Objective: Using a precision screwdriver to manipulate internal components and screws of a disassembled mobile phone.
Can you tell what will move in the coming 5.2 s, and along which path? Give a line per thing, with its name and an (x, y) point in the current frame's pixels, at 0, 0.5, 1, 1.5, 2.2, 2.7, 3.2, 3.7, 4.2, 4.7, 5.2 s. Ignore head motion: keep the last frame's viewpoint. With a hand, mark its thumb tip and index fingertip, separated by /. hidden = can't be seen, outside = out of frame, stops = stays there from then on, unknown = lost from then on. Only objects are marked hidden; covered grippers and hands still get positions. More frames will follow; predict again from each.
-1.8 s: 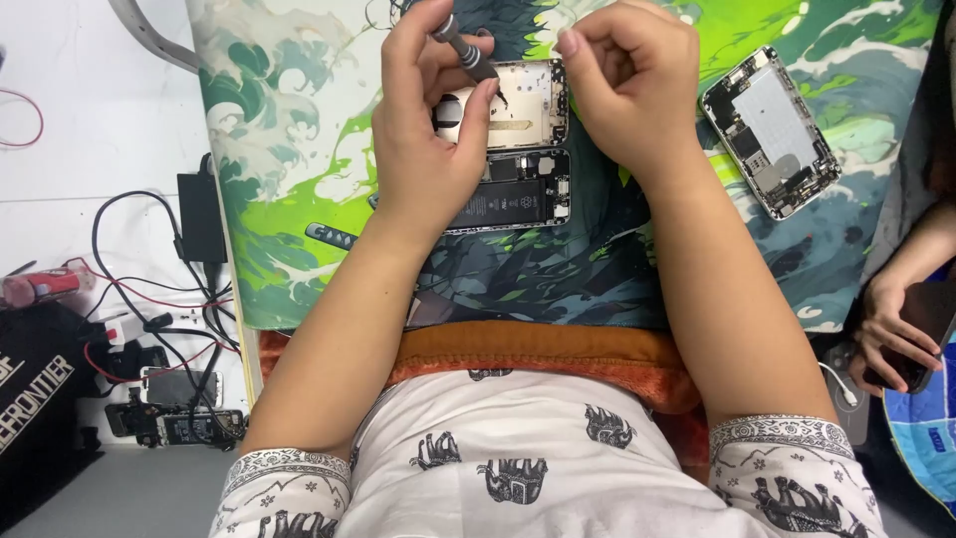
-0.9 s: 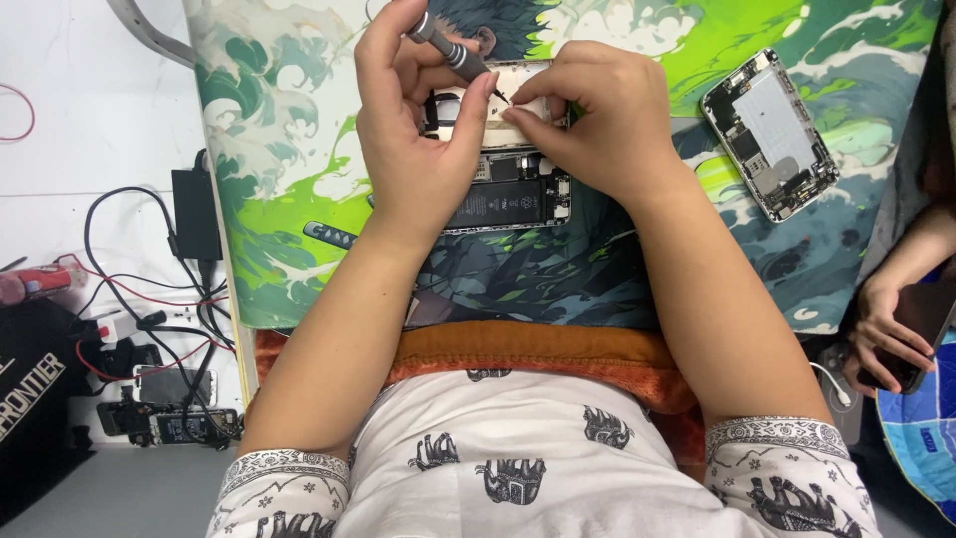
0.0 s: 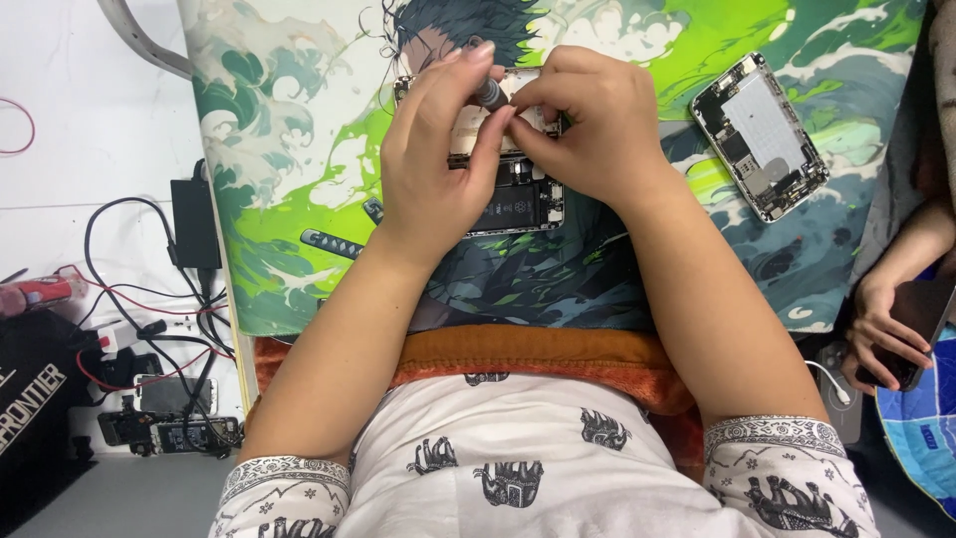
gray precision screwdriver: (488, 93) (466, 94) (485, 124) (546, 160) hidden hidden hidden hidden (429, 67) (465, 63) (503, 99)
left hand: (505, 105)/(485, 65) (490, 114)/(443, 59) (511, 144)/(470, 88) (562, 180)/(550, 131) (601, 207)/(609, 193) (611, 198)/(600, 212) (553, 191)/(599, 193) (590, 209)/(604, 174) (449, 91)/(377, 23) (477, 89)/(441, 22) (518, 129)/(485, 67)
right hand: (521, 106)/(520, 115) (512, 115)/(532, 85) (550, 158)/(587, 148) (562, 150)/(588, 148) (575, 146)/(590, 148) (564, 152)/(588, 147) (585, 156)/(589, 146) (595, 150)/(600, 144) (557, 147)/(586, 144) (552, 117)/(564, 123) (538, 122)/(542, 130)

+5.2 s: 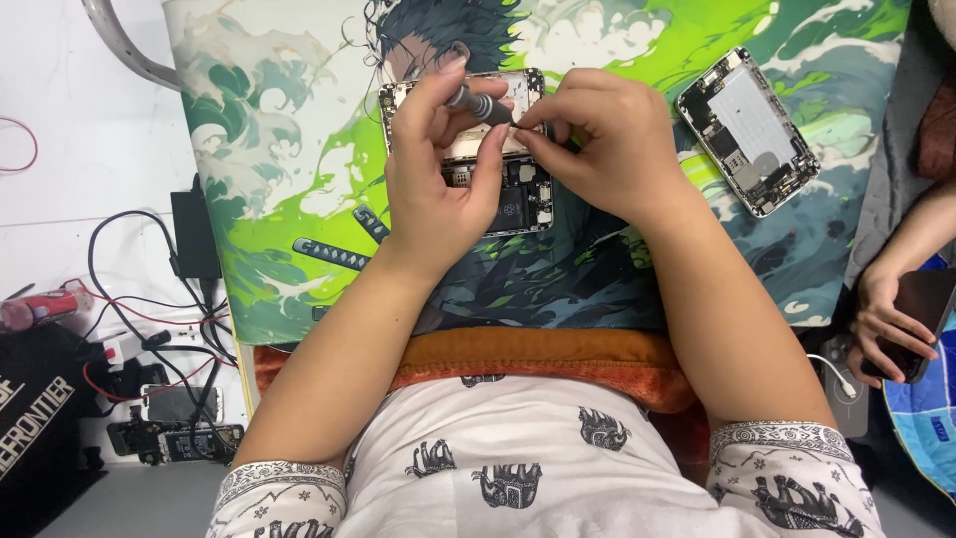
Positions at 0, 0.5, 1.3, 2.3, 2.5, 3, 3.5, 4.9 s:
gray precision screwdriver: (481, 105) (496, 117) (536, 177) hidden hidden hidden (403, 89) (406, 81)
left hand: (499, 133)/(460, 74) (511, 141)/(482, 91) (550, 197)/(543, 150) (549, 200)/(576, 208) (587, 215)/(565, 233) (546, 198)/(581, 205) (426, 105)/(355, 50) (423, 104)/(361, 47)
right hand: (521, 125)/(526, 133) (527, 133)/(529, 138) (558, 149)/(581, 143) (552, 152)/(579, 138) (558, 148)/(580, 142) (561, 144)/(579, 139) (549, 145)/(578, 143) (550, 74)/(549, 79)

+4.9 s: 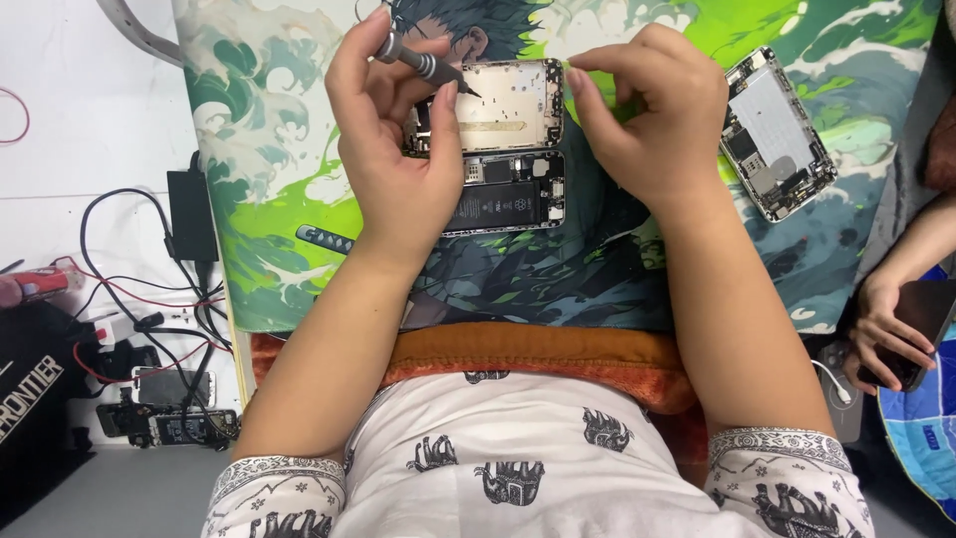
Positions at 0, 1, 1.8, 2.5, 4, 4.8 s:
gray precision screwdriver: (429, 66) (485, 79) (505, 104) (499, 132) (552, 185) hidden
left hand: (444, 91)/(385, 27) (501, 105)/(467, 42) (520, 128)/(486, 73) (526, 155)/(492, 100) (569, 203)/(566, 158) (598, 245)/(590, 254)
right hand: (575, 66)/(573, 72) (539, 111)/(540, 109) (525, 120)/(536, 127) (562, 147)/(593, 142) (581, 154)/(591, 150) (562, 159)/(588, 147)

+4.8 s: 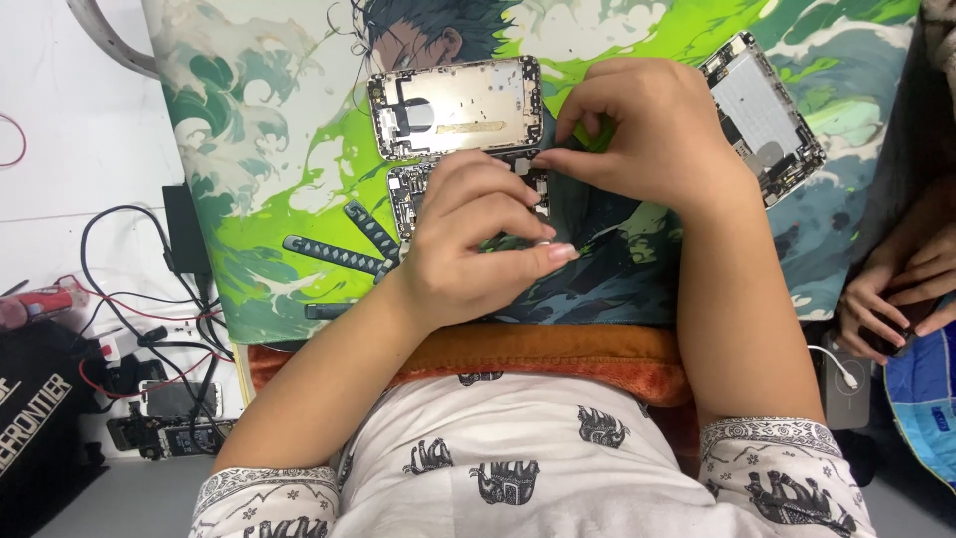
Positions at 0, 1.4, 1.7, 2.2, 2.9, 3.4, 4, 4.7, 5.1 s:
gray precision screwdriver: hidden (423, 99) (393, 76) (409, 82) (422, 75) (445, 94) (467, 112) (466, 119) (447, 113)
left hand: (571, 244)/(563, 254) (447, 121)/(392, 63) (422, 100)/(355, 44) (432, 106)/(375, 48) (442, 99)/(391, 39) (468, 119)/(415, 63) (485, 131)/(449, 89) (489, 134)/(449, 93) (473, 134)/(416, 80)
right hand: (539, 157)/(564, 143) (534, 144)/(562, 141) (532, 116)/(545, 126) (525, 118)/(531, 122) (519, 121)/(528, 127) (492, 123)/(505, 118) (500, 120)/(511, 125) (505, 123)/(511, 130) (519, 150)/(519, 116)

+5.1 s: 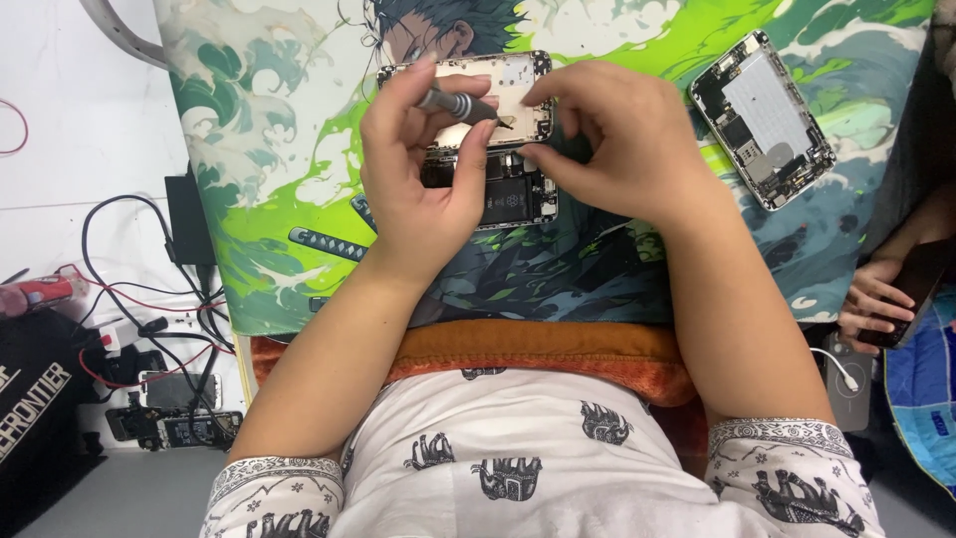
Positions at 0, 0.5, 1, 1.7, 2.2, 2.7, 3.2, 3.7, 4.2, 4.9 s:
gray precision screwdriver: (462, 106) (517, 188) (543, 202) hidden hidden hidden hidden (420, 77) (418, 68) (477, 105)
left hand: (486, 127)/(433, 71) (540, 208)/(518, 171) (552, 217)/(550, 183) (571, 238)/(590, 228) (564, 227)/(582, 236) (567, 238)/(585, 250) (551, 216)/(566, 192) (435, 99)/(380, 39) (428, 90)/(376, 30) (491, 128)/(451, 78)
right hand: (530, 146)/(532, 111) (555, 156)/(577, 140) (551, 156)/(575, 140) (558, 152)/(581, 140) (556, 152)/(578, 136) (557, 152)/(577, 139) (550, 152)/(574, 139) (545, 131)/(572, 135) (540, 116)/(544, 116) (514, 122)/(523, 126)

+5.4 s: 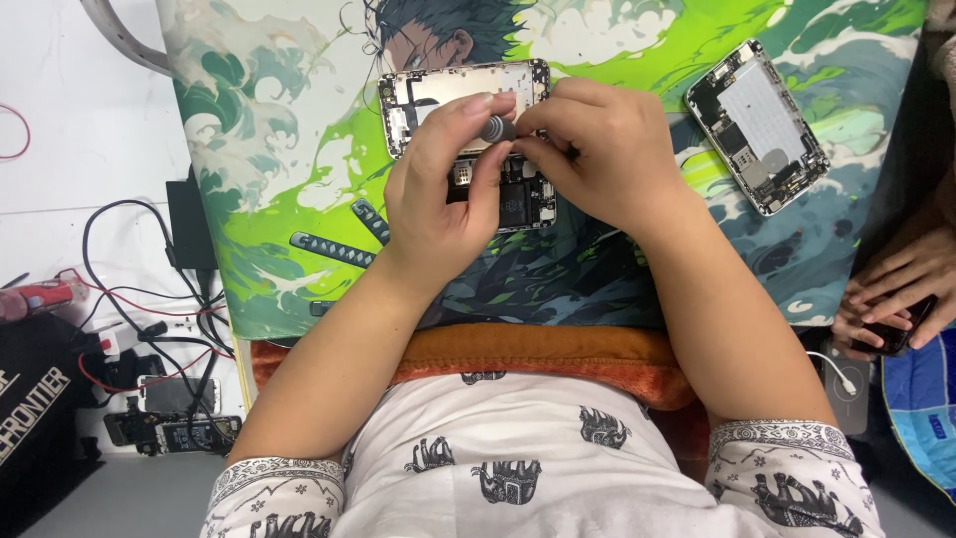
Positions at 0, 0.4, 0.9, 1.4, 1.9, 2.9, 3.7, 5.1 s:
gray precision screwdriver: (494, 129) (482, 140) (504, 153) (505, 158) (505, 160) (501, 160) (508, 158) (510, 164)
left hand: (505, 142)/(486, 113) (498, 154)/(470, 121) (518, 167)/(505, 129) (519, 174)/(495, 139) (519, 176)/(495, 141) (517, 172)/(499, 142) (523, 172)/(510, 135) (524, 177)/(510, 147)
right hand: (515, 130)/(525, 134) (521, 145)/(528, 125) (546, 164)/(574, 153) (530, 184)/(537, 174) (526, 176)/(558, 186) (547, 176)/(547, 157) (552, 158)/(578, 152) (540, 174)/(538, 176)

